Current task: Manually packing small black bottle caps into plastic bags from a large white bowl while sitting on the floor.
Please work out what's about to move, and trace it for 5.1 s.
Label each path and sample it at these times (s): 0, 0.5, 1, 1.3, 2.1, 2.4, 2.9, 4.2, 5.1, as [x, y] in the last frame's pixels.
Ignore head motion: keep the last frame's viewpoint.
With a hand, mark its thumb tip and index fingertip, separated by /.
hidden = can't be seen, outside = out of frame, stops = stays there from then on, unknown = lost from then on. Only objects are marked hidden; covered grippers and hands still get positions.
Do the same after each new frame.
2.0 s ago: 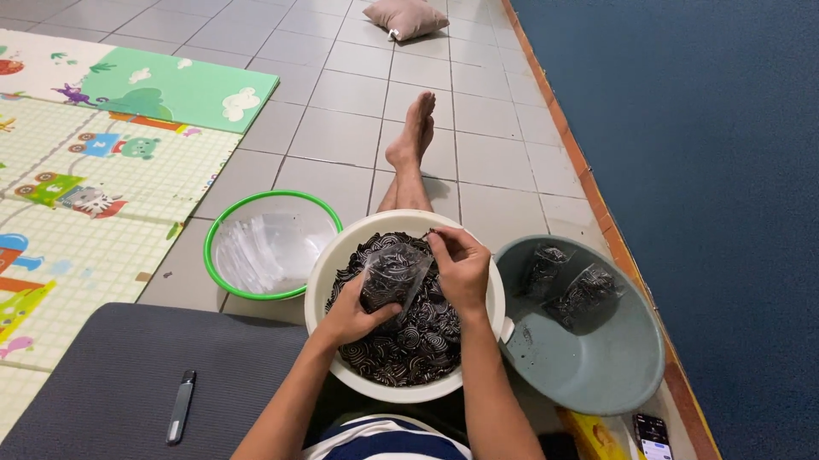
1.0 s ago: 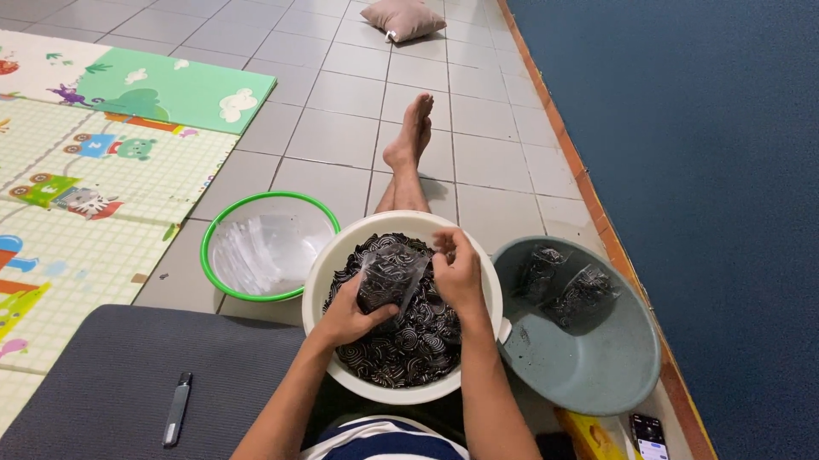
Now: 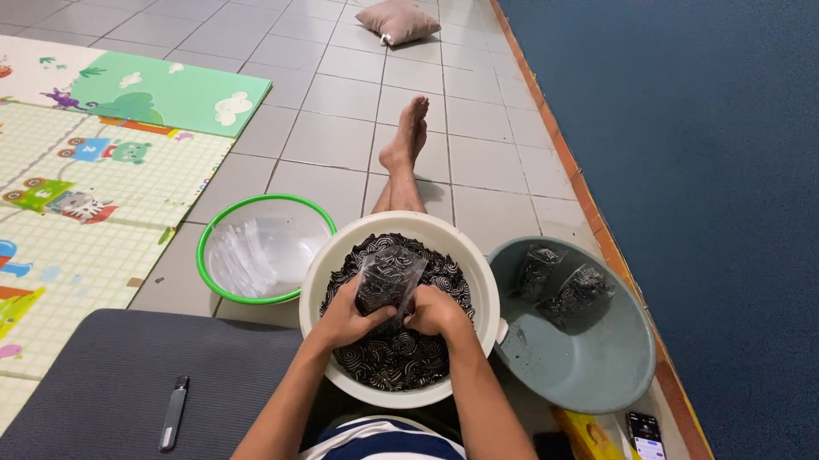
right hand: [401, 325]/[407, 318] [414, 270]/[412, 266] [395, 256]/[393, 238] [423, 256]/[412, 253] [424, 257]/[407, 262] [432, 282]/[423, 276] [408, 325]/[414, 322] [402, 327]/[411, 320] [410, 315]/[417, 318]

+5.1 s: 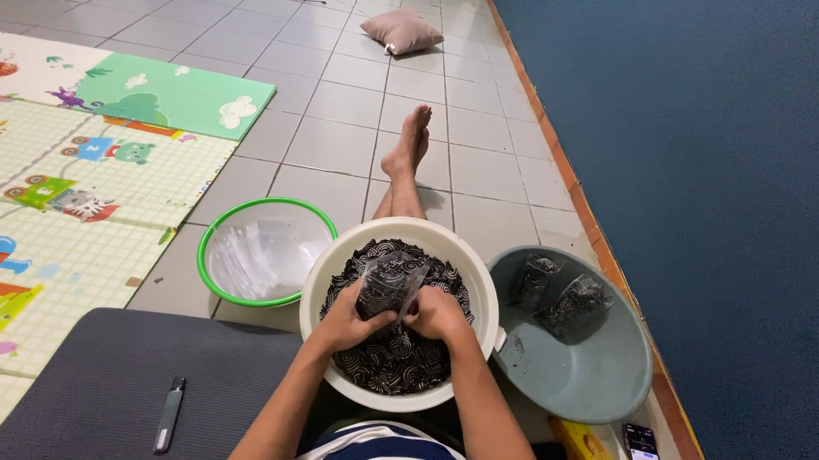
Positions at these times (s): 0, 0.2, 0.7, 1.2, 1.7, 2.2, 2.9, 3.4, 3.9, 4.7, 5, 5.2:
right hand: [409, 320]/[416, 323] [416, 297]/[418, 299] [414, 251]/[415, 245] [406, 259]/[393, 254] [400, 263]/[386, 247] [413, 265]/[400, 260] [404, 335]/[407, 327] [409, 333]/[411, 331] [435, 261]/[433, 255] [409, 261]/[396, 255] [426, 265]/[400, 250] [435, 281]/[422, 265]

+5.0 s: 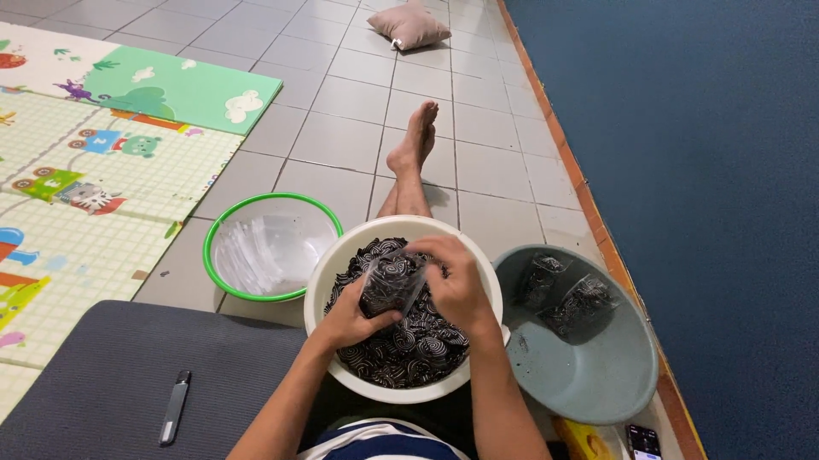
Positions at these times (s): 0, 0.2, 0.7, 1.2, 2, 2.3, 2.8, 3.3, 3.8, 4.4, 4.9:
left hand: [399, 317]/[396, 284] [393, 311]/[394, 283] [392, 314]/[389, 285] [397, 324]/[391, 285] [396, 318]/[393, 282] [397, 320]/[392, 282] [396, 320]/[391, 283] [396, 319]/[392, 286] [395, 318]/[390, 285] [386, 312]/[381, 264] [372, 367]/[402, 308]
right hand: [431, 263]/[406, 247] [440, 279]/[427, 262] [419, 332]/[415, 325] [426, 321]/[421, 318] [400, 252]/[388, 243] [418, 257]/[395, 246] [398, 271]/[384, 268] [381, 262]/[377, 264] [393, 270]/[394, 259] [415, 279]/[416, 280] [409, 286]/[412, 277]

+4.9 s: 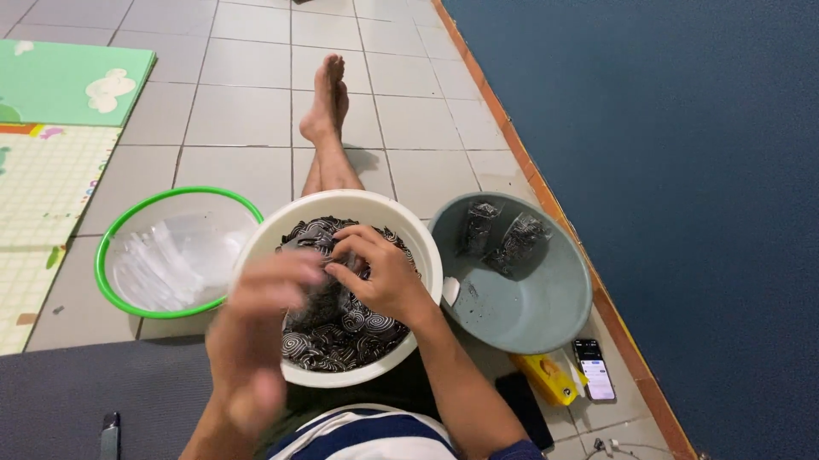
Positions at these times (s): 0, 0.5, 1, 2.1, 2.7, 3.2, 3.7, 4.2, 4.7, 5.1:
clear plastic bag of black spiral pieces: [317, 291] [310, 276] [322, 263] [331, 279] [305, 291] [301, 301] [307, 308] [294, 300] [302, 303] [289, 293]
small black spiral piece: hidden hidden hidden [281, 256] [236, 254] [155, 251] hidden hidden hidden hidden
left hand: [266, 388]/[303, 308] [382, 442]/[431, 411] [235, 357]/[278, 307] [286, 290]/[294, 270] [268, 289]/[272, 288] [158, 258]/[158, 244] [301, 265]/[314, 254] [323, 332]/[313, 279] [318, 339]/[313, 292] [308, 335]/[299, 298]
right hand: [336, 272]/[337, 262] [327, 255]/[334, 242] [338, 252]/[347, 239] [363, 262]/[379, 252] [334, 275]/[351, 261] [331, 281]/[343, 265] [319, 295]/[325, 275] [311, 291]/[310, 270] [317, 291]/[326, 284] outside

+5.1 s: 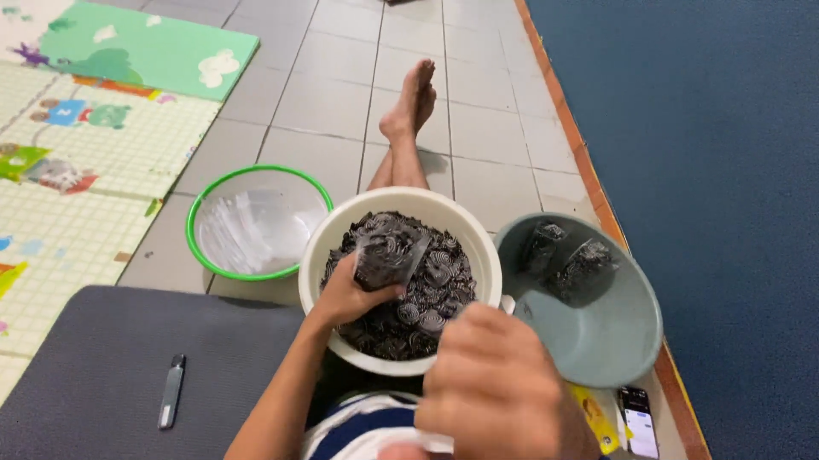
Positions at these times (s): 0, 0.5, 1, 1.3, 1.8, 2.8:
right hand: [387, 415]/[436, 419] [419, 263]/[420, 246] [416, 275]/[418, 272] [422, 226]/[420, 221] [384, 236]/[376, 232] [432, 238]/[423, 225]

